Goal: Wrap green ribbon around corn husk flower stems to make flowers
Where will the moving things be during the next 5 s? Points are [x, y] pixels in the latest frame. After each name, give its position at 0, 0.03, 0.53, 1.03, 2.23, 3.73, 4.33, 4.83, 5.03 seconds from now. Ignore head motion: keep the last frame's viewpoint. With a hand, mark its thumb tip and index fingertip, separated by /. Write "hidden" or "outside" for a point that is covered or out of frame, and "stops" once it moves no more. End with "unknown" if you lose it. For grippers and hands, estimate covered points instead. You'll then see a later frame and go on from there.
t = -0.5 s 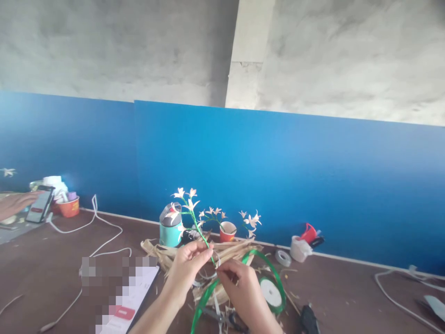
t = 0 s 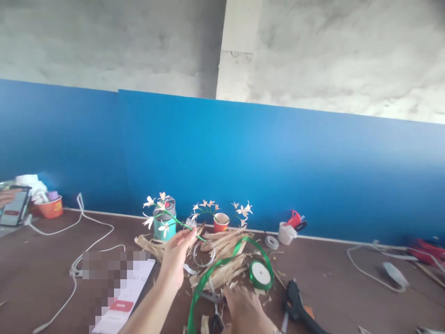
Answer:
corn husk flower sprig with green stem: [174, 219] [174, 219] [178, 220] [171, 230] [177, 241] [179, 238] [180, 235] [184, 227] [201, 222]
black-handled scissors: [217, 315] [217, 315] [233, 301] [247, 305] [236, 283] [239, 285] [238, 286] [237, 283] [234, 302]
left hand: [199, 230]/[196, 232] [199, 230]/[196, 232] [203, 230]/[200, 233] [200, 235]/[196, 236] [209, 248]/[205, 252] [210, 249]/[205, 254] [210, 249]/[208, 253] [209, 245]/[207, 251] [215, 249]/[214, 254]
right hand: [232, 329]/[223, 302] [232, 329]/[223, 301] [242, 314]/[229, 292] [232, 316]/[234, 304] [221, 275]/[223, 284] [225, 276]/[227, 291] [224, 278]/[229, 292] [233, 286]/[235, 281] [237, 308]/[237, 294]

